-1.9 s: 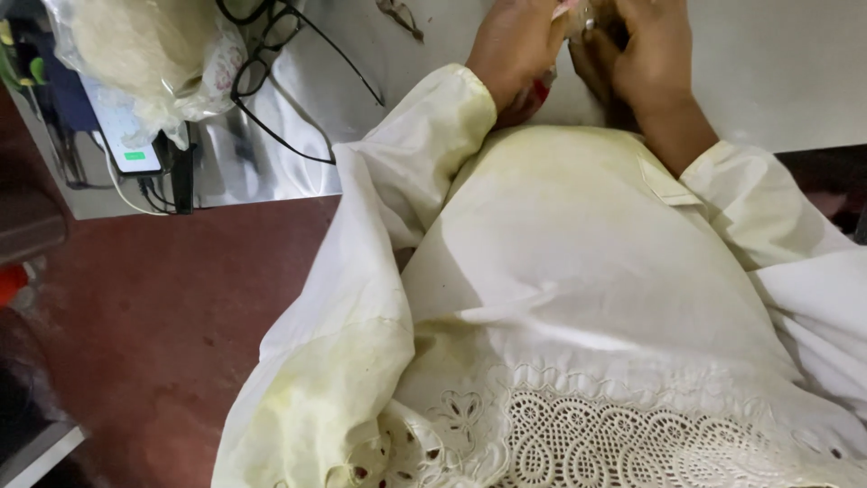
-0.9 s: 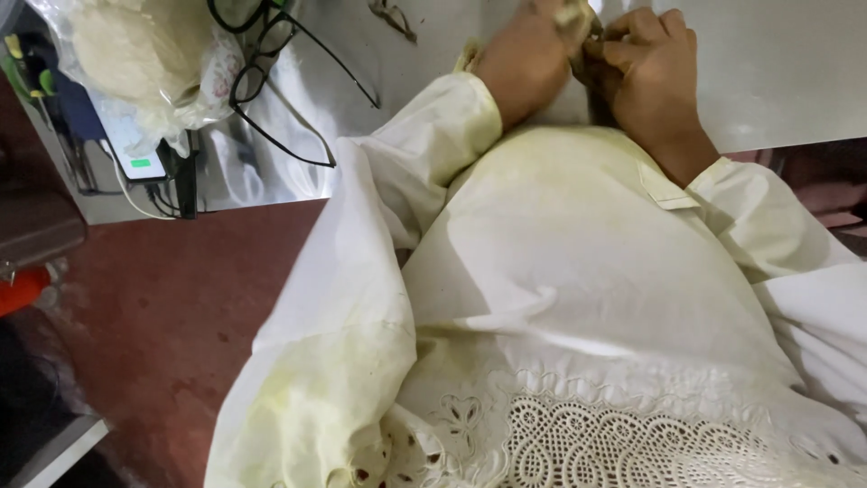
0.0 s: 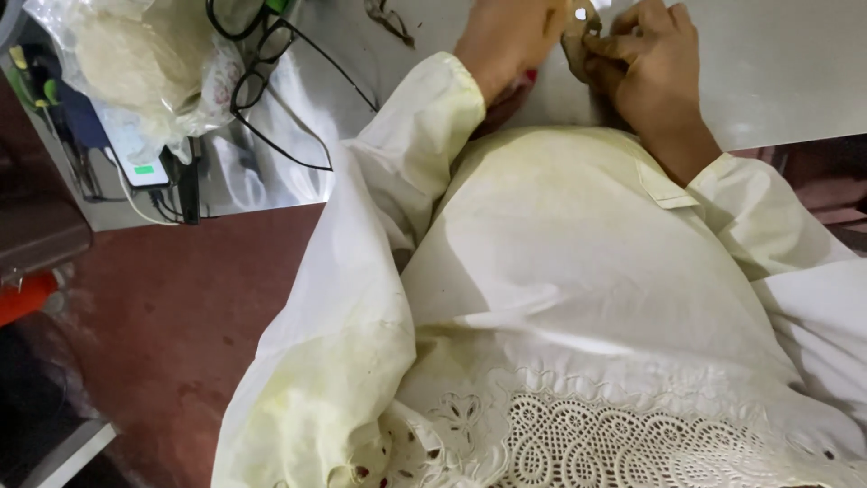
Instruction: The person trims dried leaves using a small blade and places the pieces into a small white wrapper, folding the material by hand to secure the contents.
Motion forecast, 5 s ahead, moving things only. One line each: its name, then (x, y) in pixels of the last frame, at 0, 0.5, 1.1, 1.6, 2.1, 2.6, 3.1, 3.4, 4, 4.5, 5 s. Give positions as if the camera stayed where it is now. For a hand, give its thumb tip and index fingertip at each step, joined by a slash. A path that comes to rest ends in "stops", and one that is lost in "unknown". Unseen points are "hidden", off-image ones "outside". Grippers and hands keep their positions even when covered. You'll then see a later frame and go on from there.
red and white patterned cloth: (515, 89) (482, 45) (474, 51) (479, 54) (481, 50) (476, 52) stops
dried brown leaf: (580, 41) (588, 34) (589, 35) (589, 30) (584, 18) (586, 18) (591, 29) (594, 37) (599, 53) (601, 45) (601, 24)
left hand: (557, 11)/(535, 25) (564, 73)/(567, 68) (569, 61)/(583, 60) (577, 74)/(593, 60) (579, 73)/(595, 62) (572, 72)/(587, 66) (572, 72)/(578, 64) (579, 25)/(560, 39) (613, 10)/(591, 49) (599, 67)/(589, 60) (612, 50)/(591, 30)
right hand: (585, 59)/(589, 41) (580, 57)/(585, 26) (581, 70)/(590, 24) (599, 58)/(614, 48) (596, 52)/(602, 36) (600, 40)/(605, 33) (621, 93)/(600, 82) (610, 106)/(594, 75) (610, 114)/(614, 99) (604, 113)/(595, 71) (610, 113)/(592, 69)

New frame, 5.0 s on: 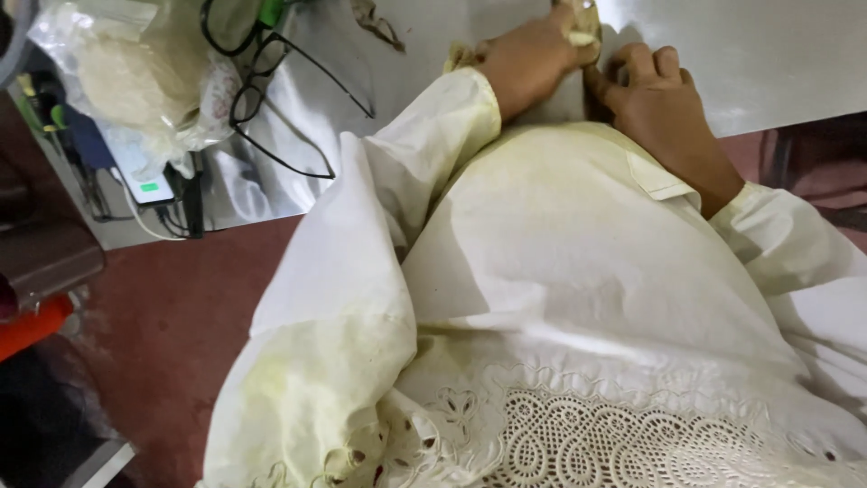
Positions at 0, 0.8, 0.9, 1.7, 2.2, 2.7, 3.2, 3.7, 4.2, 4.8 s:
red and white patterned cloth: (463, 57) (528, 99) (528, 100) (516, 93) (512, 96) (514, 100) (511, 103) (505, 106) (512, 85) (500, 85)
dried olive-brown leaf: hidden outside outside outside outside outside outside (608, 7) (564, 35) (583, 41)
left hand: (599, 52)/(579, 33) (563, 35)/(556, 36) (560, 41)/(561, 30) (536, 86)/(538, 47) (530, 77)/(530, 60) (530, 76)/(532, 53) (525, 75)/(527, 58) (527, 38)/(524, 36) (532, 3)/(527, 23) (563, 45)/outside
right hand: (601, 114)/(582, 72) (605, 76)/(609, 60) (623, 71)/(618, 45) unknown

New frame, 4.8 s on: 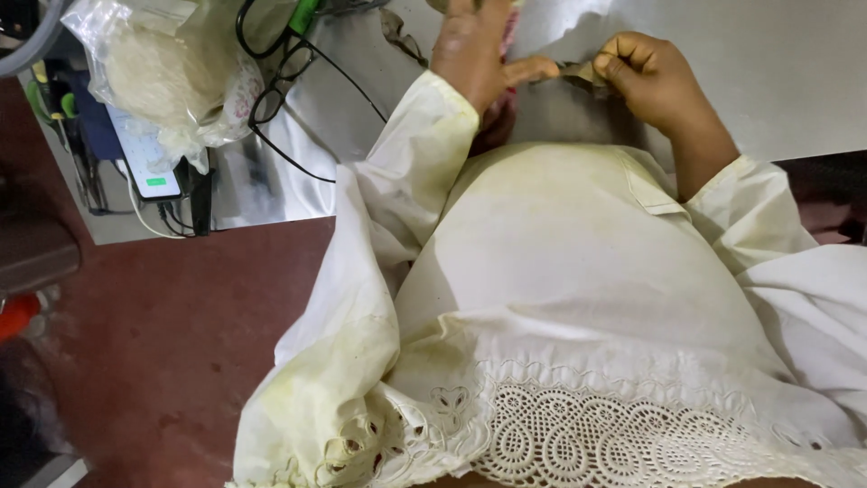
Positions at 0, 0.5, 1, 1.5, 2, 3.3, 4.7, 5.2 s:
red and white patterned cloth: (503, 106) (519, 114) (526, 110) (521, 114) (514, 106) (511, 119) (512, 126) (550, 117)
dried olive-brown leaf: (580, 72) (577, 56) (572, 68) (583, 63) (590, 50) (582, 58) (572, 74) (578, 61)
left hand: (561, 74)/outside (561, 70)/(545, 62) (561, 79)/(547, 62) (560, 79)/(546, 60) (554, 46)/(537, 46) (547, 42)/(560, 36) (555, 71)/(565, 58) (552, 121)/(561, 116)
right hand: (597, 61)/(600, 77) (652, 18)/(640, 28) (594, 47)/(575, 52) (588, 83)/(596, 83) (564, 76)/(589, 49) (590, 71)/(584, 39) (591, 84)/(578, 82) (592, 86)/(577, 77)

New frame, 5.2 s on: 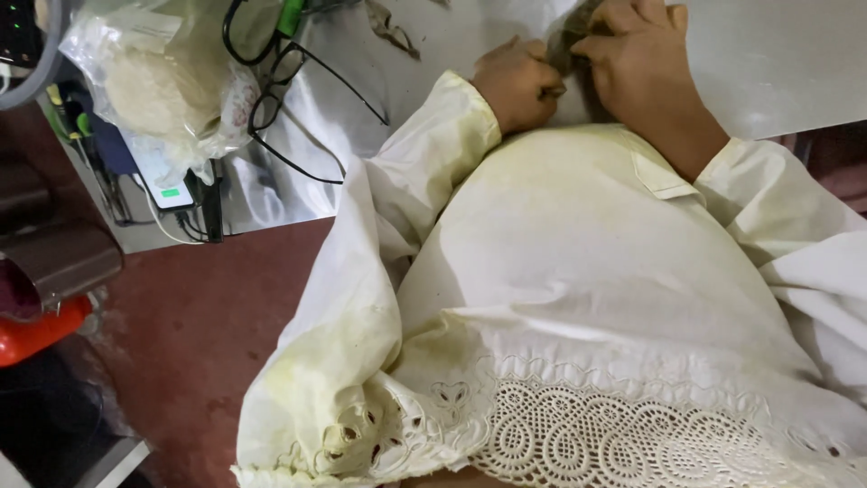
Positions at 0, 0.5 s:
red and white patterned cloth: (549, 92) (523, 106)
left hand: (551, 97)/(561, 91) (559, 53)/(570, 48)
right hand: (590, 56)/(573, 48) (566, 58)/(577, 47)

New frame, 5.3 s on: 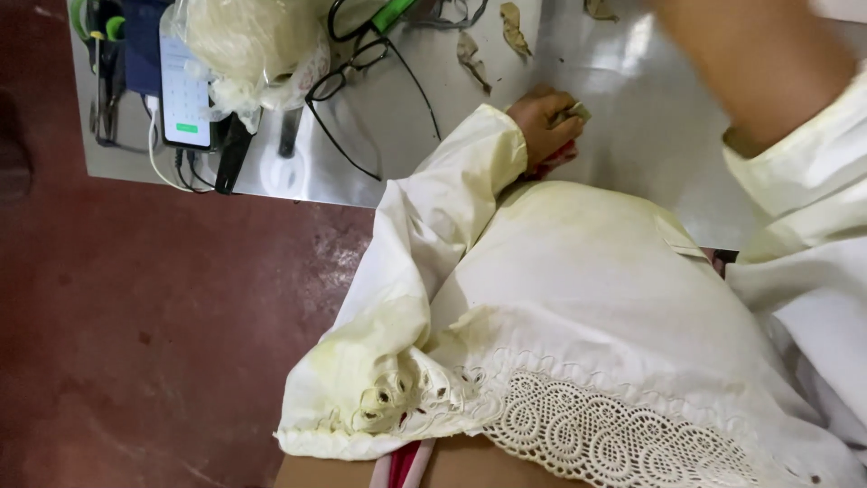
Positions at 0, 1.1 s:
curled tan dried leaf: (513, 30) (615, 106)
left hand: (580, 121)/(576, 123) (592, 89)/(568, 111)

